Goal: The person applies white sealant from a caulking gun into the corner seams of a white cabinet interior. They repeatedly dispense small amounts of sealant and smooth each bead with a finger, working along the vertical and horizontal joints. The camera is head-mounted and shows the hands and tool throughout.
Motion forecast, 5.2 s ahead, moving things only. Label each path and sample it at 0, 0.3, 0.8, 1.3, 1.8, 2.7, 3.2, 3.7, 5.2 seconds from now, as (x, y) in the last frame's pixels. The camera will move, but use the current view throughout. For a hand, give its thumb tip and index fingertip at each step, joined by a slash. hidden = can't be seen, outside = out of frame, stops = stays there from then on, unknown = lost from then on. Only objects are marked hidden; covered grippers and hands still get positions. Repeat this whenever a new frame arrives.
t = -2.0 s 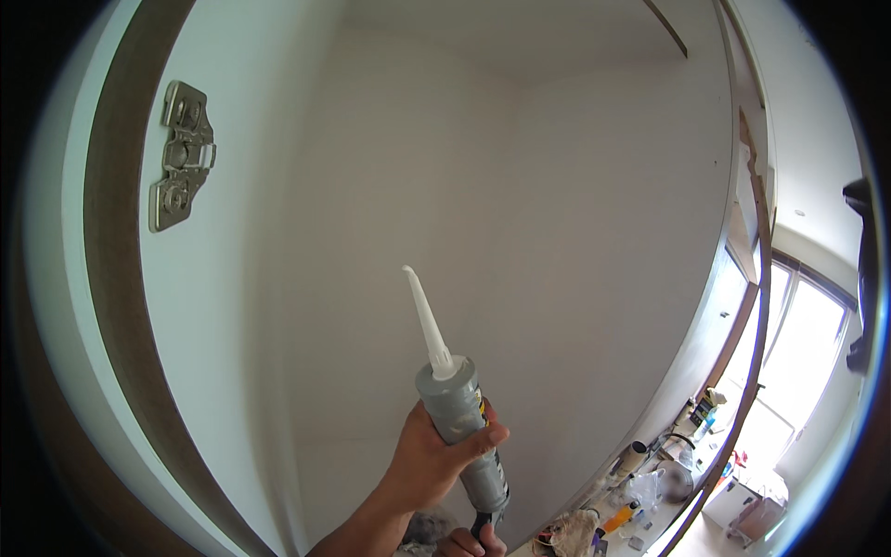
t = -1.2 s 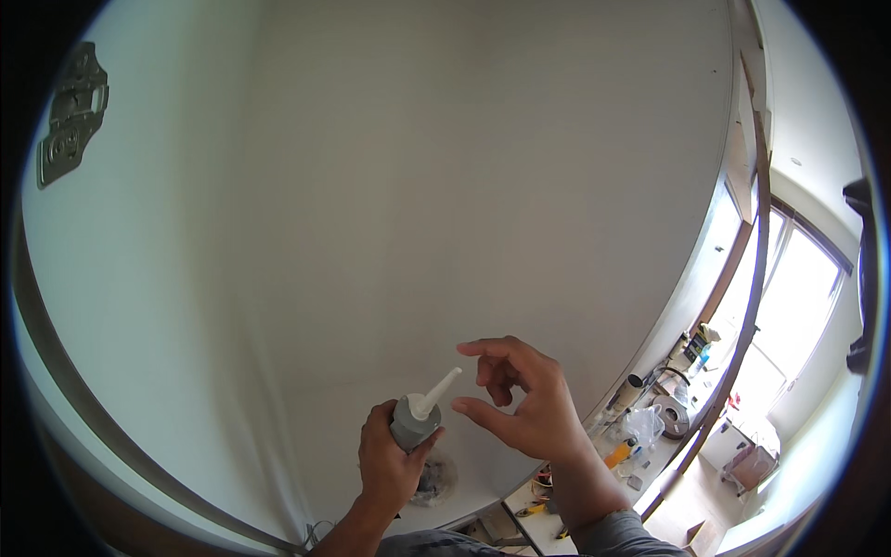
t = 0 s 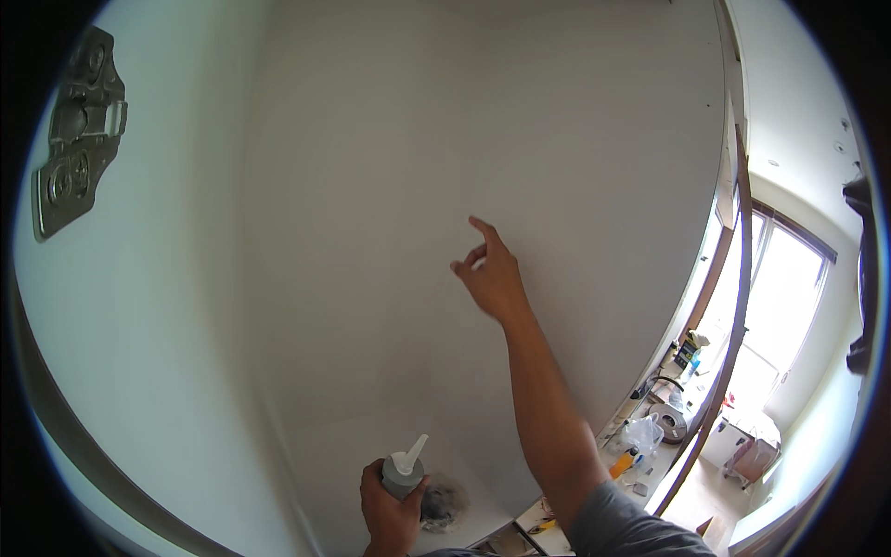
grey caulking gun with white sealant nozzle: (402, 475) (402, 473) (405, 472) (405, 476) (402, 476) (400, 472) (401, 472) (397, 474) (426, 400)
left hand: (423, 481)/(387, 464) (424, 478)/(389, 464) (424, 479)/(390, 462) (422, 481)/(391, 465) (425, 480)/(389, 466) (422, 479)/(388, 464) (416, 478)/(390, 463) (421, 478)/(385, 464) (469, 399)/(434, 383)
right hand: (456, 270)/(473, 224) (467, 208)/(476, 167) (469, 190)/(471, 161) (449, 207)/(466, 170) (449, 237)/(464, 201) (440, 289)/(444, 254) (462, 169)/(474, 130) (441, 276)/(456, 239) (478, 490)/(440, 501)

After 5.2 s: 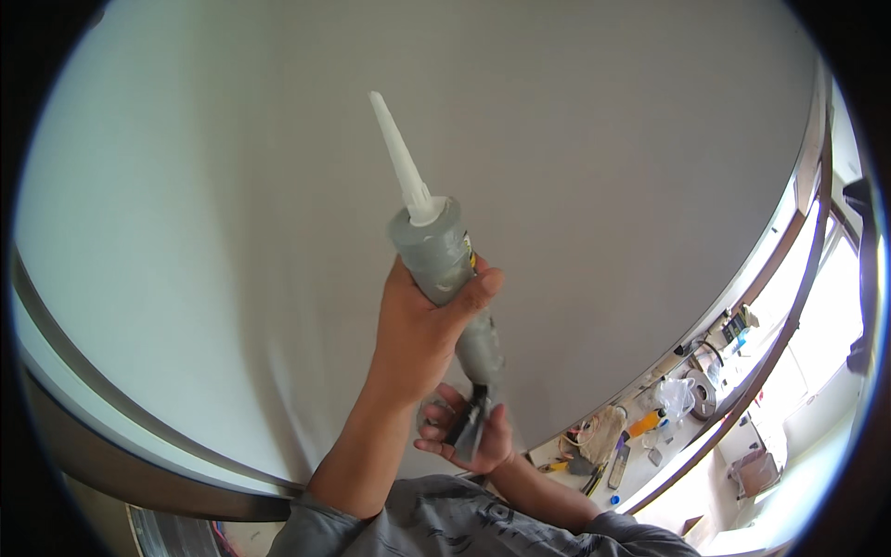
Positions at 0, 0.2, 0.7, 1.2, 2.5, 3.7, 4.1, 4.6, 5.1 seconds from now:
grey caulking gun with white sealant nozzle: (452, 285) (473, 272) (478, 294) (483, 292) (433, 360) stops
left hand: (496, 283)/(461, 260) (523, 259)/(494, 240) (534, 285)/(498, 273) (537, 295)/(508, 276) (455, 373)/(418, 345) (453, 377)/(418, 354) stops
right hand: (493, 408)/(449, 412) (533, 414)/(504, 436) (512, 408)/(501, 444) (511, 407)/(502, 446) (467, 315)/(472, 293) (507, 152)/(527, 112) (502, 165)/(523, 124) (497, 193)/(514, 151) (485, 206)/(498, 173)

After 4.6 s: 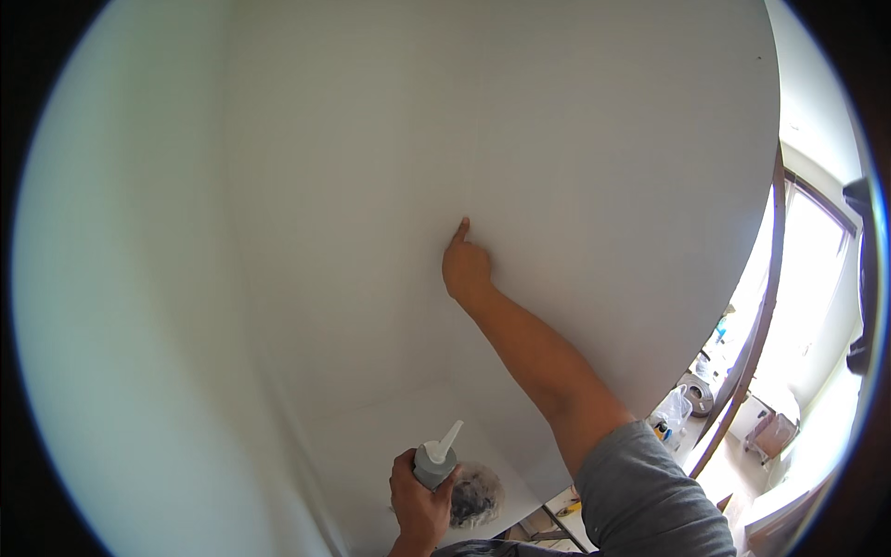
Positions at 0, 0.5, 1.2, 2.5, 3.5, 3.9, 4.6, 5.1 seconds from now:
grey caulking gun with white sealant nozzle: (434, 465) (435, 460) (428, 460) (416, 465) outside outside outside outside
left hand: (459, 471)/(419, 454) (458, 469)/(418, 452) (454, 465)/(415, 451) (445, 465)/(412, 454) outside outside outside outside
right hand: (460, 268)/(470, 222) (450, 284)/(457, 247) (476, 166)/(489, 119) (470, 504)/(468, 497) (486, 502)/(481, 487) (485, 485)/(472, 483) (468, 469)/(458, 463) (438, 470)/(430, 465)

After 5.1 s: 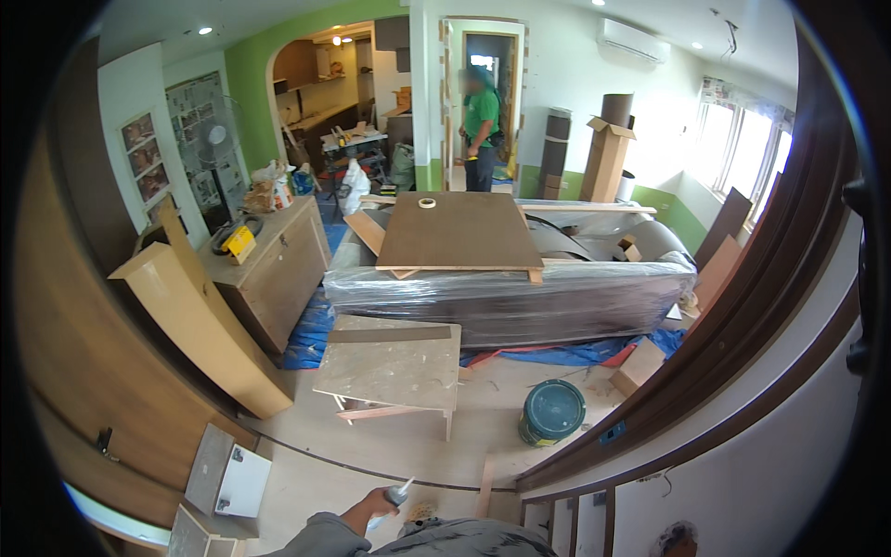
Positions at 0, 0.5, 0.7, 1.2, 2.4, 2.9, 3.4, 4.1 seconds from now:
grey caulking gun with white sealant nozzle: (393, 499) (412, 507) (406, 520) (395, 523) (677, 514) (808, 443) (822, 430) (818, 461)
left hand: (398, 515)/(401, 496) (416, 524)/(421, 501) (412, 536)/(416, 516) (399, 540)/(406, 523) (674, 547)/(692, 511) (805, 471)/(819, 432) (815, 470)/(833, 437) unknown
right hand: (681, 537)/(683, 531) (698, 516)/(696, 515) (699, 509)/(698, 507) (693, 507)/(694, 511) (691, 491)/(693, 492) (678, 494)/(683, 490) (655, 495)/(650, 494) (710, 549)/(717, 534)

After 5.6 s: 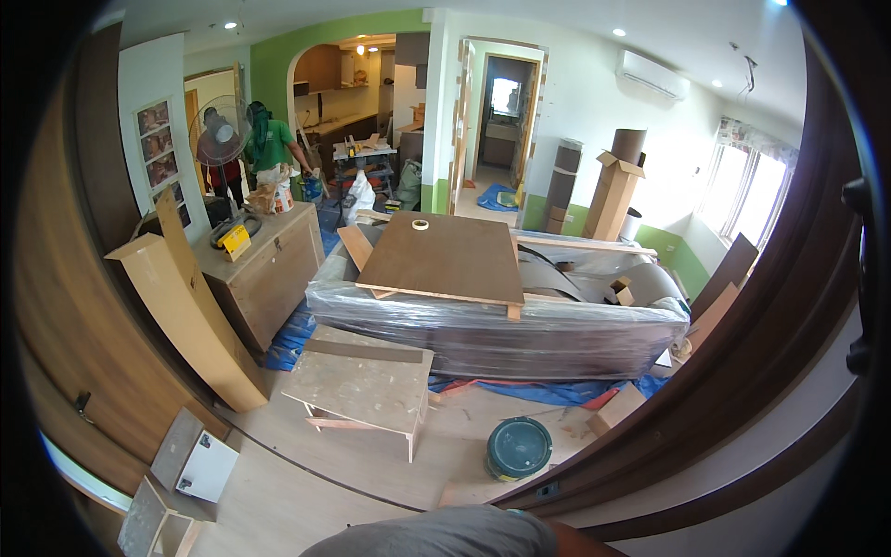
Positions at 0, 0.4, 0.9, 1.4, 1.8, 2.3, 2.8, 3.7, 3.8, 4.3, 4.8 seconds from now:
grey caulking gun with white sealant nozzle: hidden hidden hidden hidden (784, 516) (788, 499) (785, 501) (795, 488) (787, 496) (729, 525) (717, 538)

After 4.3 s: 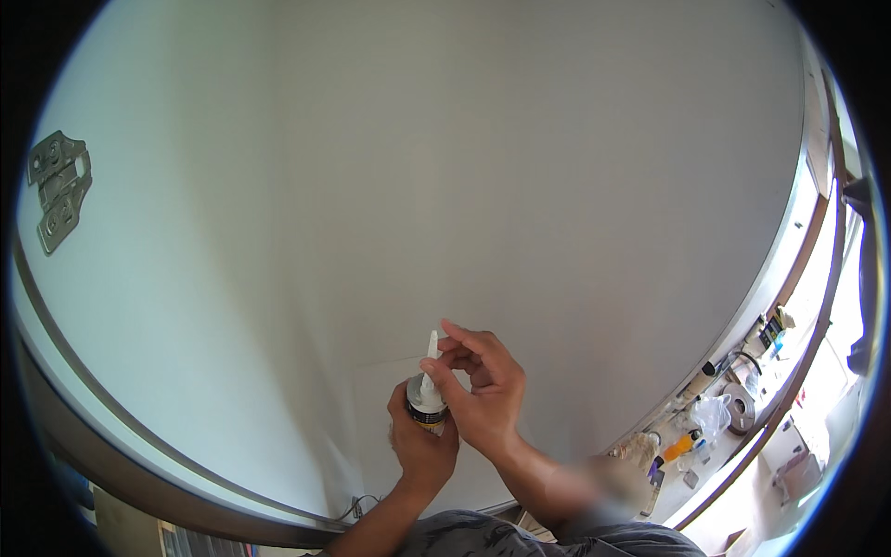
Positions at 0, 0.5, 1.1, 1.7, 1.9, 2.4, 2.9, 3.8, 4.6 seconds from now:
grey caulking gun with white sealant nozzle: (425, 402) (437, 409) (413, 418) (401, 426) (398, 426) (399, 424) (399, 423) (394, 438) (399, 431)
left hand: (453, 408)/(408, 383) (462, 417)/(418, 388) (441, 419)/(395, 397) (425, 430)/(386, 407) (424, 429)/(385, 407) (422, 428)/(384, 404) (423, 426)/(385, 405) (421, 432)/(381, 418) (425, 428)/(389, 412)
right hand: (429, 364)/(445, 319) (445, 356)/(452, 327) (473, 294)/(481, 274) (491, 228)/(503, 230) (487, 224)/(501, 231) (483, 203)/(500, 225) (485, 177)/(503, 202) (447, 462)/(445, 445) (456, 452)/(458, 446)

